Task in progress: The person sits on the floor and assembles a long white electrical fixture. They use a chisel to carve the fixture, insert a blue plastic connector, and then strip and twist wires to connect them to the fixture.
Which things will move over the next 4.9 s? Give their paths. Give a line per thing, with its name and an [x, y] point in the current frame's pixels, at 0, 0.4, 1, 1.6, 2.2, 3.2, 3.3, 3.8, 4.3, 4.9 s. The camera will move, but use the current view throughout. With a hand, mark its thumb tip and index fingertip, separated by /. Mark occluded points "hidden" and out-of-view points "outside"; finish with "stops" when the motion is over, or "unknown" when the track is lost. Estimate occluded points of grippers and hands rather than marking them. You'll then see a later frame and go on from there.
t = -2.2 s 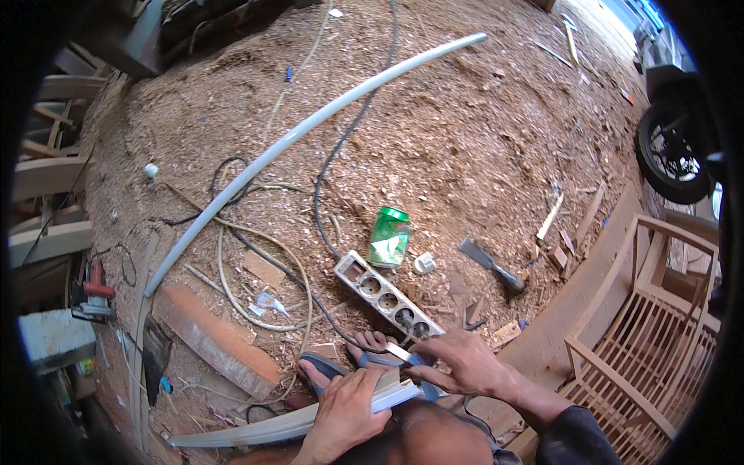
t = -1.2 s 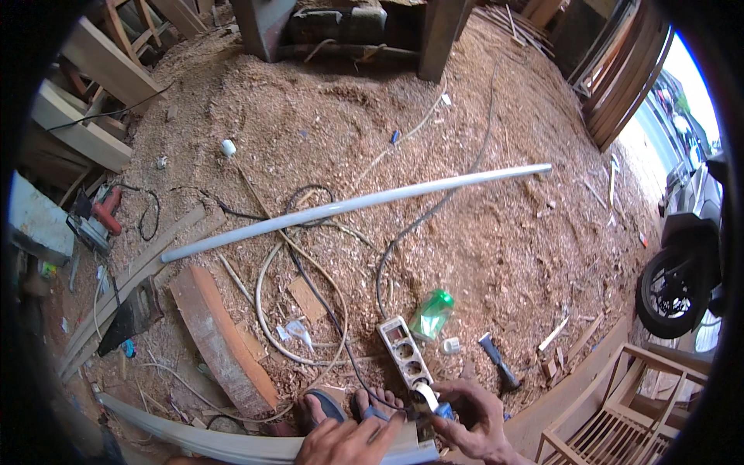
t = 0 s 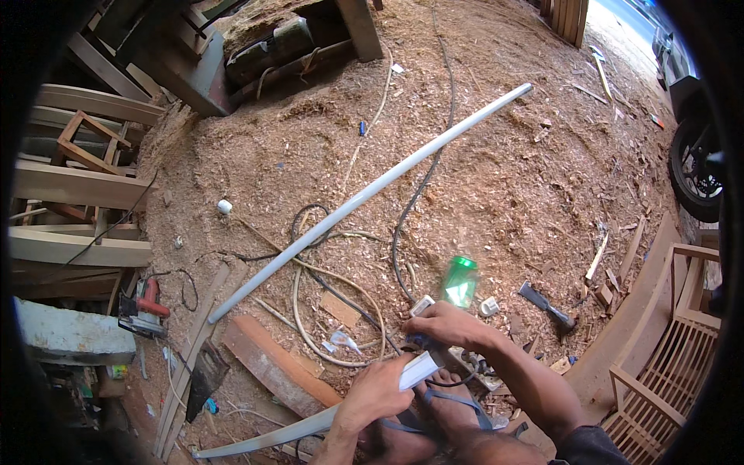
long white light fixture: [328, 418] [340, 430] [352, 423] [360, 423] [355, 425] [354, 426] [353, 426] [348, 431] [349, 430] [355, 426]
blue plastic connector cap: [416, 341] [417, 365] [430, 364] [436, 368] [438, 368] [438, 368] [437, 368] [441, 363] [448, 363] [452, 360]
left hand: [407, 388]/[410, 368] [418, 402]/[416, 386] [438, 387]/[424, 366] [436, 373]/[438, 359] [430, 376]/[435, 360] [431, 374]/[437, 361] [429, 374]/[435, 362] [434, 370]/[434, 362] [434, 371]/[439, 358] [440, 368]/[444, 355]
right hand: [407, 323]/[418, 336] [397, 358]/[426, 352] [417, 353]/[439, 353] [457, 362]/[464, 359] [447, 373]/[452, 372] [447, 373]/[449, 372] [447, 373]/[449, 371] [450, 373]/[449, 366] [455, 370]/[455, 369] [458, 367]/[455, 370]

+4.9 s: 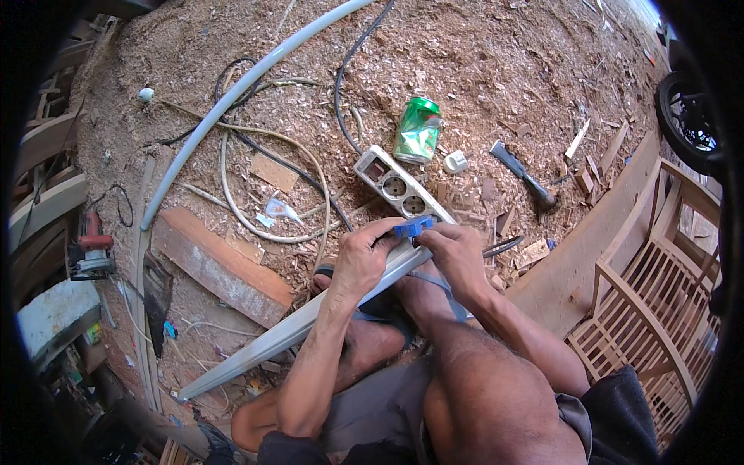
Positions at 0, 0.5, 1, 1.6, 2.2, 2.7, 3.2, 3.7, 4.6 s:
long white light fixture: [305, 321] [300, 322] [302, 321] [304, 322] [301, 324] [302, 323] [300, 324] [293, 326] [289, 326]
blue plastic connector cap: [414, 227] [412, 224] [412, 221] [415, 220] [425, 232] [429, 237] [431, 237] [438, 235] [432, 231]
left hand: [400, 237]/[404, 220] [395, 235]/[398, 222] [398, 234]/[400, 220] [396, 234]/[403, 220] [395, 235]/[411, 218] [405, 238]/[427, 209] [415, 268]/[394, 225] [415, 261]/[398, 229] [412, 259]/[404, 213]
right hand: [423, 235]/[419, 241] [415, 246]/[418, 230] [417, 240]/[417, 229] [416, 238]/[416, 229] [434, 250]/[431, 244] [434, 250]/[429, 212] [438, 251]/[420, 216] [443, 250]/[424, 218] [442, 240]/[422, 207]

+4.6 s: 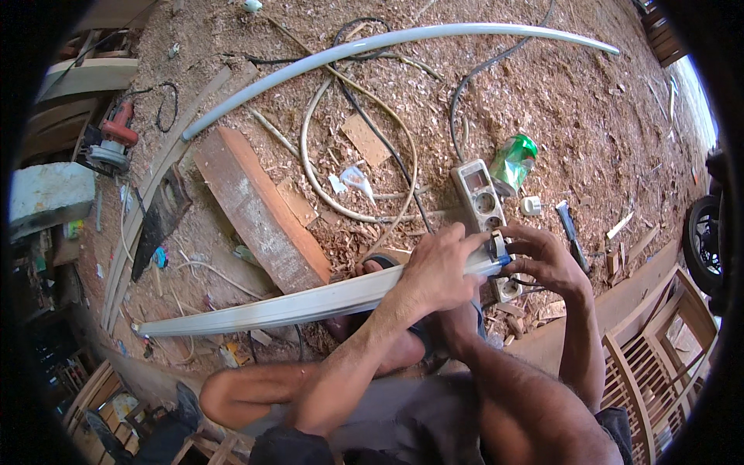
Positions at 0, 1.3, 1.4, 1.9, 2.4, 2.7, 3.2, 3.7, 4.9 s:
long white light fixture: [320, 303] [338, 296] [339, 295] [317, 304] [306, 313] stops
blue plastic connector cap: [500, 258] [480, 235] [479, 236] [493, 254] [497, 271] [497, 272] [495, 271] [494, 270] [490, 266]
left hand: [475, 278]/[481, 232] [468, 255]/[461, 237] [467, 257]/[462, 235] [465, 276]/[476, 236] [465, 291]/[475, 266] [465, 299]/[475, 265] [466, 302]/[477, 264] [466, 301]/[476, 259] [466, 295]/[476, 247]
right hand: [508, 269]/[497, 233] [487, 249]/[480, 229] [486, 251]/[478, 226] [498, 278]/[496, 227] [503, 292]/[497, 252] [501, 297]/[498, 256] [502, 294]/[497, 251] [500, 289]/[495, 252] [497, 283]/[490, 247]

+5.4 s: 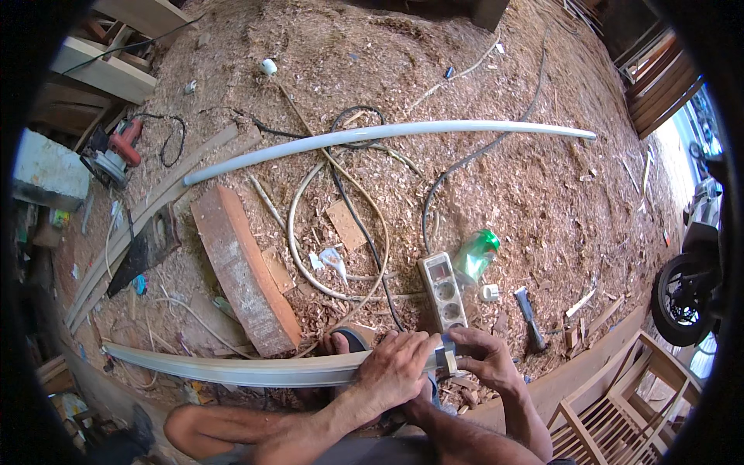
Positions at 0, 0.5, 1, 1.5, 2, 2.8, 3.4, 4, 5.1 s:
long white light fixture: [276, 372] [274, 379] [276, 383] [277, 383] [276, 383] [278, 383] [280, 383] [279, 381] [289, 366]
blue plastic connector cap: [448, 346] [452, 355] [454, 360] [452, 361] [451, 361] [450, 360] [449, 359] [446, 358] [437, 332]
left hand: [426, 370]/[434, 335] [427, 370]/[432, 355] [429, 376]/[434, 360] [427, 378]/[433, 361] [428, 379]/[433, 363] [427, 379]/[433, 362] [426, 378]/[433, 359] [422, 378]/[433, 359] [420, 352]/[422, 305]
right hand: [452, 364]/[449, 333] [458, 375]/[455, 345] [460, 374]/[457, 347] [457, 374]/[453, 346] [456, 374]/[452, 348] [455, 374]/[450, 350] [454, 371]/[450, 348] [449, 366]/[446, 348] [436, 357]/[444, 327]

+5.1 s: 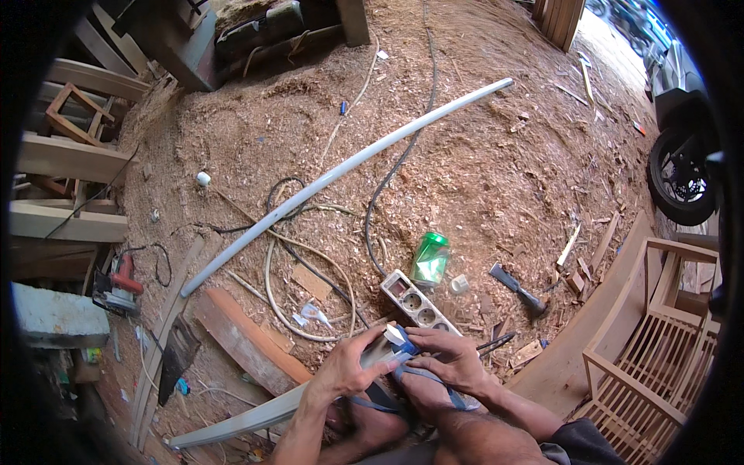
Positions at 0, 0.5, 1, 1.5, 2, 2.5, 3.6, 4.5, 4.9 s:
long white light fixture: [293, 405] [293, 403] [295, 421] [298, 423] [296, 419] [299, 424] [306, 428] stops
blue plastic connector cap: [405, 342] [403, 339] [418, 366] [423, 370] [416, 367] [428, 372] [439, 382] [439, 374] [442, 375]
left hand: [394, 364]/[387, 324] [398, 360]/[390, 320] [416, 388]/[394, 352] [418, 388]/[398, 349] [401, 398]/[363, 367] [408, 397]/[375, 383] [412, 403]/[384, 389] [407, 398]/[388, 388] [399, 396]/[396, 378]
right hand: [414, 363]/[409, 336] [419, 350]/[414, 329] [418, 346]/[384, 353] [421, 352]/[393, 352] [421, 358]/[385, 351] [430, 357]/[395, 359] [434, 358]/[402, 372] [443, 353]/[414, 358] [436, 363]/[412, 370]

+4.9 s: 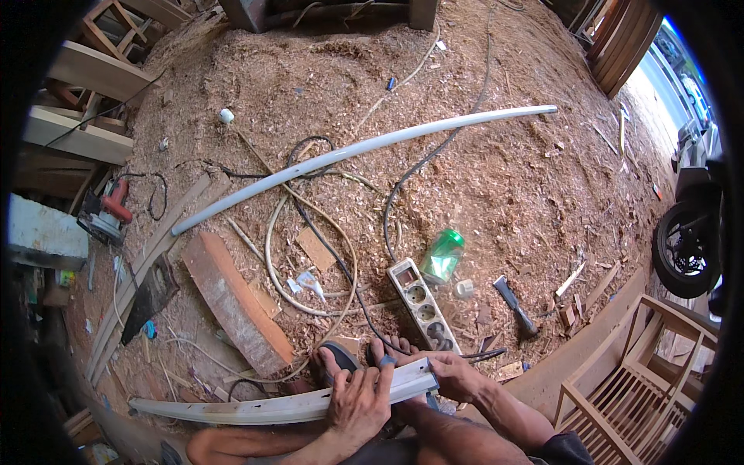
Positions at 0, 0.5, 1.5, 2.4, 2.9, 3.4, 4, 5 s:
long white light fixture: [282, 408] [287, 412] [277, 388] [278, 384] [277, 381] [272, 374] [267, 379] [267, 372]
blue plastic connector cap: [432, 375] [433, 378] [412, 342] [413, 335] [409, 336] [407, 331] [411, 332] [404, 322]
dark-handled chisel: [515, 306] [515, 306] [514, 318] [430, 353] [474, 332] [436, 341] [428, 349] [452, 337]
left hand: [383, 389]/[386, 369] [391, 391]/[395, 371] [387, 366]/[374, 343] [389, 357]/[379, 338] [376, 362]/[379, 346] [376, 358]/[388, 345] [381, 359]/[394, 347] [388, 350]/[407, 327]
right hand: [431, 362]/[402, 364] [428, 373]/[407, 364] [508, 327]/[507, 327] [434, 378]/[434, 337] [463, 358]/[471, 314] [433, 368]/[434, 326] [433, 370]/[436, 327] [450, 350]/[453, 312]

